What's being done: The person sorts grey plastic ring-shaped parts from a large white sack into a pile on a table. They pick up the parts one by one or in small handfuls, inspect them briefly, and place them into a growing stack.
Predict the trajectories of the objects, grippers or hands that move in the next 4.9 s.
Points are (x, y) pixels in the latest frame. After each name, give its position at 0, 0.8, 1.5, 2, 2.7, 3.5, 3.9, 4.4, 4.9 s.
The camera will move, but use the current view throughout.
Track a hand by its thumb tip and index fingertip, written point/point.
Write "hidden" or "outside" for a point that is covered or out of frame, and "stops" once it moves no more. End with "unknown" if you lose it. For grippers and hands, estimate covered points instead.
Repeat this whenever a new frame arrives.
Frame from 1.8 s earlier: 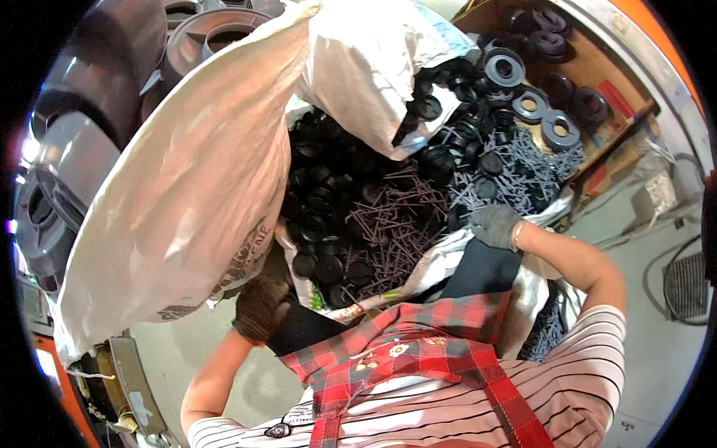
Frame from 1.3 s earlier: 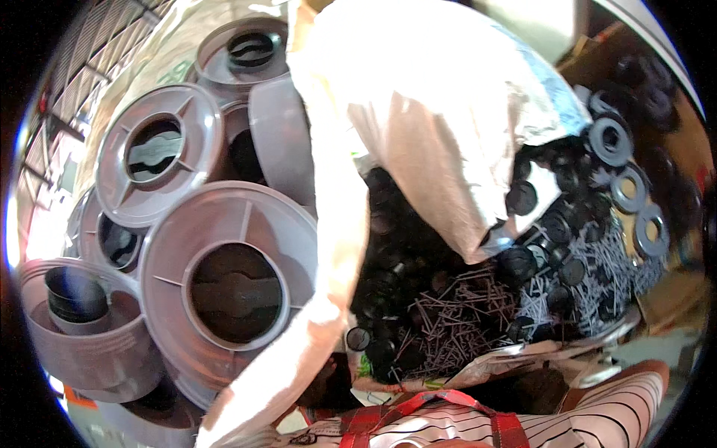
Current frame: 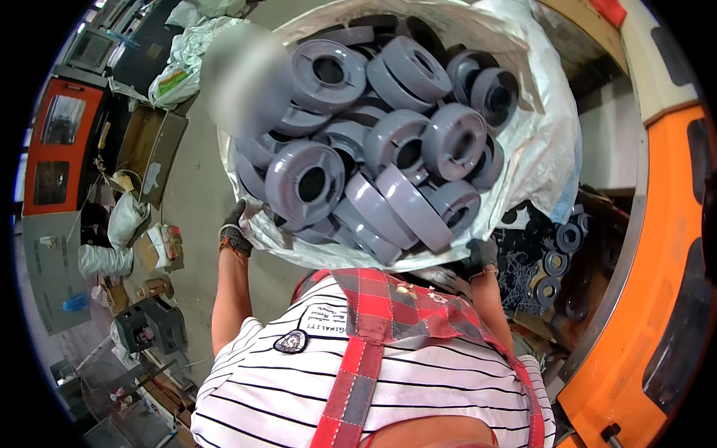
large white printed sack of grey rings: (375, 140) (324, 74) (326, 62) (313, 47) (343, 17) (387, 53) (386, 57) (400, 49) (383, 34)
left hand: (243, 200)/(253, 200) (191, 88)/(193, 92) (196, 68)/(202, 71) (212, 55)/(209, 55) (192, 34)/(198, 34) outside outside outside (285, 15)/outside
right hand: (468, 243)/(468, 237) (418, 113)/(419, 107) (427, 60)/(426, 66) (358, 15)/(362, 3) (468, 14)/(486, 10) outside (367, 22)/(363, 7) outside (251, 62)/(286, 52)

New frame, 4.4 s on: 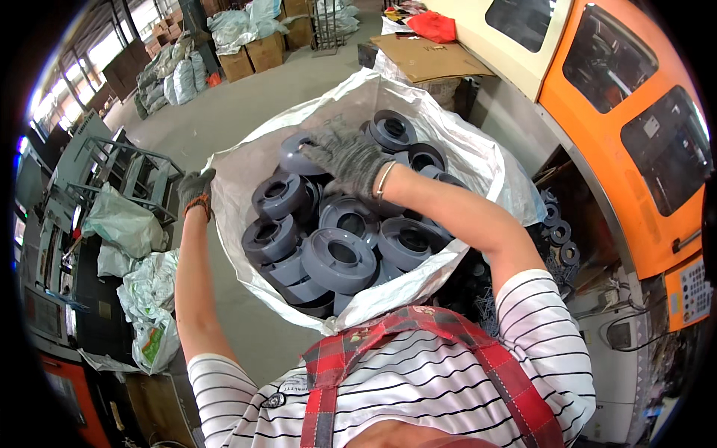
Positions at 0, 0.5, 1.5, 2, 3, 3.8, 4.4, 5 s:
large white printed sack of grey rings: (353, 207) (357, 207) (332, 230) stops
left hand: (211, 172)/(202, 179) (322, 247)/(325, 215) (364, 285)/(360, 238) (457, 326)/(462, 303) (483, 271)/(482, 255) (497, 217)/(491, 205) (495, 204)/(499, 194) (493, 205)/(497, 195)
right hand: (330, 193)/(312, 167) (378, 312)/(381, 283) (468, 357)/(470, 347) (480, 389)/(480, 386) (512, 343)/(520, 340) (555, 290)/(555, 288) (552, 210)/(552, 195) (553, 227)/(551, 220)

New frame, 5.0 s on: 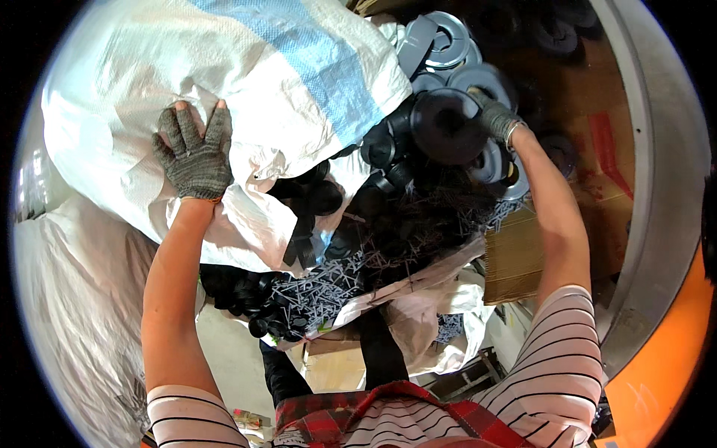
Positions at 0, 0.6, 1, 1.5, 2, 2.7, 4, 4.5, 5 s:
right hand: (467, 122)/(466, 96) (443, 41)/(463, 31) (466, 78)/(475, 60) (449, 151)/(460, 127) (460, 69)/(489, 49) (469, 89)/(493, 78) (464, 108)/(488, 91) (425, 184)/(424, 160) (449, 130)/(450, 125)

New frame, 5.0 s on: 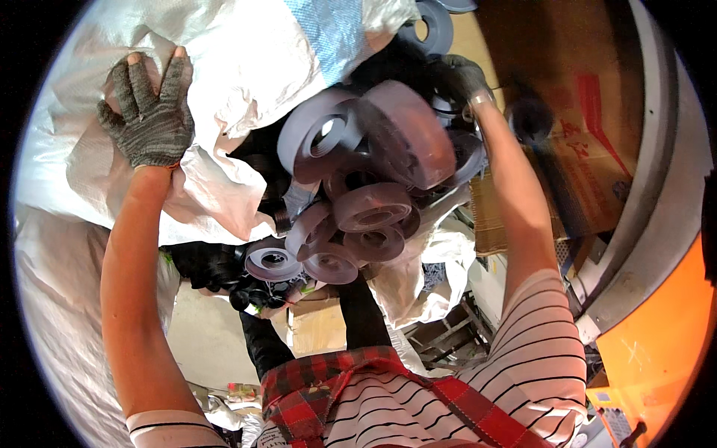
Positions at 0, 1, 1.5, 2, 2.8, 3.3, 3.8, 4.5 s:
grey plastic ring: (273, 261) (273, 261) (273, 261) (273, 261) (273, 261) (273, 261) (273, 261) (300, 342)
right hand: (437, 72)/(437, 67) (405, 168)/(404, 150) (483, 117)/(490, 108) (451, 112)/(439, 102) (425, 15)/(437, 0) (457, 98)/(452, 87) (455, 141)/(456, 117) (328, 335)/(314, 322)

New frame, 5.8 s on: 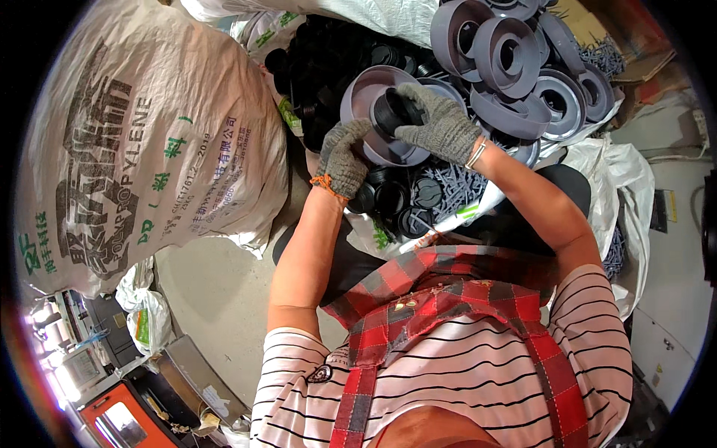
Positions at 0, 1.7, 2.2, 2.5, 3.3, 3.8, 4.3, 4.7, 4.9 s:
grey plastic ring: (381, 112) (427, 109) (344, 62) stops
grey plastic ring: (443, 99) (443, 99) (433, 112) (415, 107) (331, 124) (407, 133) (412, 124) (424, 120) (421, 115)
black threaded cap: (395, 112) hidden (342, 58) stops
black threaded cap: hidden hidden hidden hidden (395, 147) (416, 133) (425, 124) (444, 127) (443, 109)
left hand: (362, 128)/(366, 120) (400, 151)/(392, 113) (381, 110)/(342, 69) (384, 129)/(381, 124) (346, 116)/(333, 119) (388, 135)/(390, 128) (422, 150)/(414, 129) (406, 168)/(402, 116) (409, 164)/(388, 104)
right hand: (405, 135)/(405, 92) (436, 86)/(416, 99) (428, 141)/(423, 113) (417, 144)/(410, 123) (402, 158)/(406, 141) (420, 153)/(417, 105) (413, 137)/(422, 109) (437, 102)/(421, 108) (427, 116)/(424, 99)

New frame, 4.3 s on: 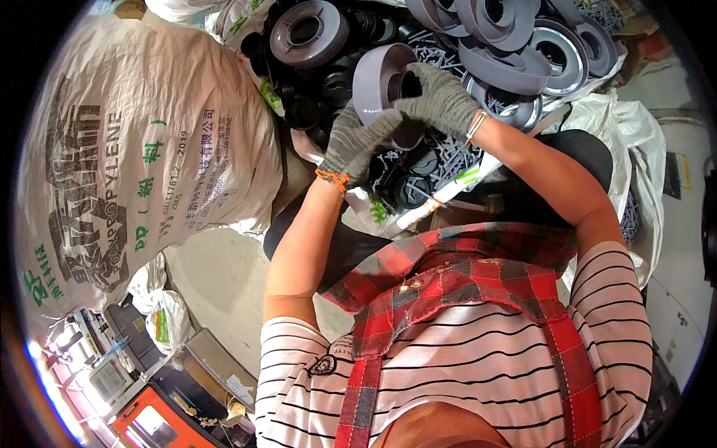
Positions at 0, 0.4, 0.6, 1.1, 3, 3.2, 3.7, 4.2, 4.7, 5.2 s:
grey plastic ring: (384, 90) (395, 83) (392, 78) (407, 120) stops
grey plastic ring: (437, 11) (437, 11) (437, 11) (433, 13) (387, 71) (397, 68) (394, 88) (407, 49) hidden hidden
grey plastic ring: (496, 15) (496, 15) (496, 15) (496, 15) (496, 15) (496, 15) (496, 15) (496, 15) (356, 36) (213, 133)
black threaded cap: (404, 88) (418, 90) (413, 71) (396, 112) (396, 112) (396, 112) (396, 112) (396, 112) (396, 112) hidden
black threaded cap: hidden hidden hidden hidden (408, 77) (416, 71) (411, 95) (388, 47) hidden hidden
left hand: (400, 116)/(392, 95) (388, 138)/(375, 82) (388, 133)/(357, 73) (380, 113)/(349, 76) (391, 98)/(384, 81) (416, 122)/(400, 87) (399, 121)/(386, 88) (418, 115)/(385, 51) (344, 88)/(312, 52) (240, 108)/(227, 117)
right hand: (392, 104)/(400, 72) (413, 62)/(396, 71) (403, 80)/(399, 62) (419, 19)/(431, 12) (407, 106)/(410, 44) (404, 93)/(418, 51) (421, 113)/(406, 69) (457, 62)/(443, 35) (410, 75)/(407, 61) (336, 97)/(323, 93)

